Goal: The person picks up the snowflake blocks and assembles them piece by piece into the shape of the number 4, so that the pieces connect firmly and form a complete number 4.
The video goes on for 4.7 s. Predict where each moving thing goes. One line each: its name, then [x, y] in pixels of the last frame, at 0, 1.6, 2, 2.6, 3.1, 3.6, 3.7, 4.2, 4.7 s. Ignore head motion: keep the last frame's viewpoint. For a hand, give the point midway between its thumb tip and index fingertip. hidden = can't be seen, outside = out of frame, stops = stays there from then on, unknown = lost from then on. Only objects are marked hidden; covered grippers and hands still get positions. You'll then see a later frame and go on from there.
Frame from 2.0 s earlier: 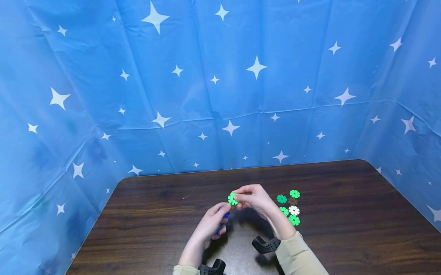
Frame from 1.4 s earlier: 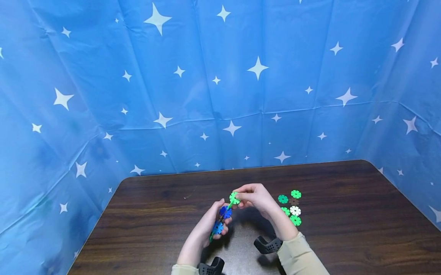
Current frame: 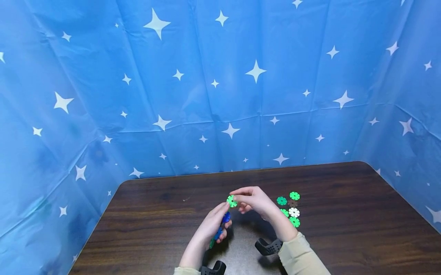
brown snowflake block: hidden [277, 236] [273, 230] [252, 194] [243, 190] [240, 191] stops
right hand: [227, 192] [267, 229] [263, 219] [246, 187] [237, 184] [234, 185] stops

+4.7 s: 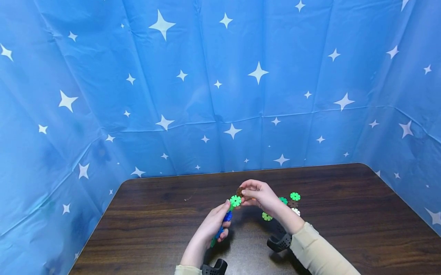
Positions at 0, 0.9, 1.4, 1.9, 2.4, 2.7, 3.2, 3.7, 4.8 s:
multicolored snowflake block assembly: [225, 222] [226, 222] [225, 221] [225, 221] [225, 222] [227, 224] [231, 225] [231, 215] [217, 196]
light green snowflake block: [236, 201] [236, 203] [236, 201] [236, 201] [236, 202] [241, 208] [248, 213] [248, 209] [232, 206]
brown snowflake block: [240, 192] [239, 194] [239, 193] [240, 193] [240, 194] [245, 202] [253, 207] [255, 205] [239, 212]
left hand: [228, 199] [229, 201] [228, 199] [229, 200] [229, 200] [230, 205] [225, 202] [214, 197] [210, 187]
right hand: [235, 186] [234, 188] [234, 187] [234, 188] [234, 190] [238, 197] [245, 202] [246, 200] [233, 203]

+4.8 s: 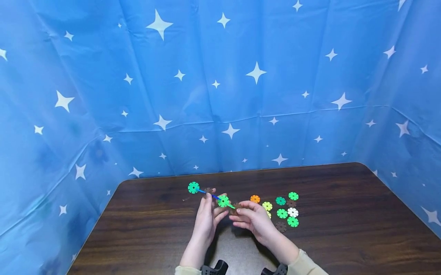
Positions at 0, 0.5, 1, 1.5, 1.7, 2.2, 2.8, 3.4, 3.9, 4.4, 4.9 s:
light green snowflake block: [231, 206] [222, 216] [219, 218] [219, 219] [219, 219] stops
brown snowflake block: [237, 212] [225, 223] [221, 226] [220, 227] stops
yellow snowflake block: [268, 215] [268, 215] [268, 215] [268, 215] [268, 215] [265, 216] [265, 218] [243, 209] [226, 213] [223, 217] [223, 217]
right hand: [231, 203] [221, 214] [219, 218] [246, 207] [255, 206] [256, 209] [256, 210] [236, 201] [222, 204] [220, 207] [219, 208]

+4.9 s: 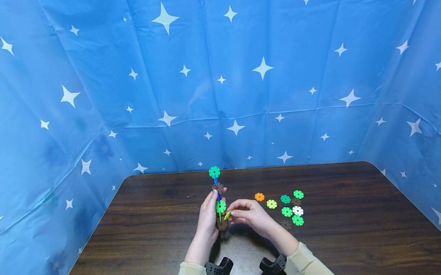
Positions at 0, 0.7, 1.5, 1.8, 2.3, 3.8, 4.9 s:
yellow snowflake block: [271, 204] [271, 204] [271, 204] [271, 204] [271, 204] [272, 203] [250, 198]
right hand: [223, 206] [219, 205] [217, 208] [218, 207] [228, 199] [263, 198] [243, 191]

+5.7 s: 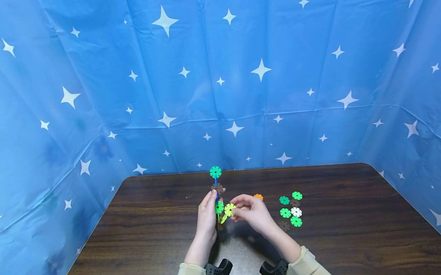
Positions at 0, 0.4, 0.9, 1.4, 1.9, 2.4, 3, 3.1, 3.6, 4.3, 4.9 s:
right hand: [226, 202] [225, 203] [225, 204] [224, 204] [224, 205] [224, 205] [224, 204] [226, 200] [247, 188] [249, 192] [250, 193]

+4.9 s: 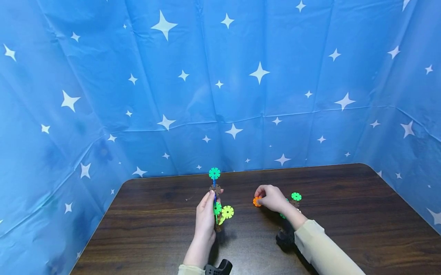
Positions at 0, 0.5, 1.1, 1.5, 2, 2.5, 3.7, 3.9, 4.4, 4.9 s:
orange snowflake block: [257, 201] [243, 197] [236, 201] [235, 203] [233, 204] stops
right hand: [249, 195] [237, 189] [231, 194] [230, 196] [227, 195] [223, 193] [222, 197] [222, 197] [225, 194] [247, 198]

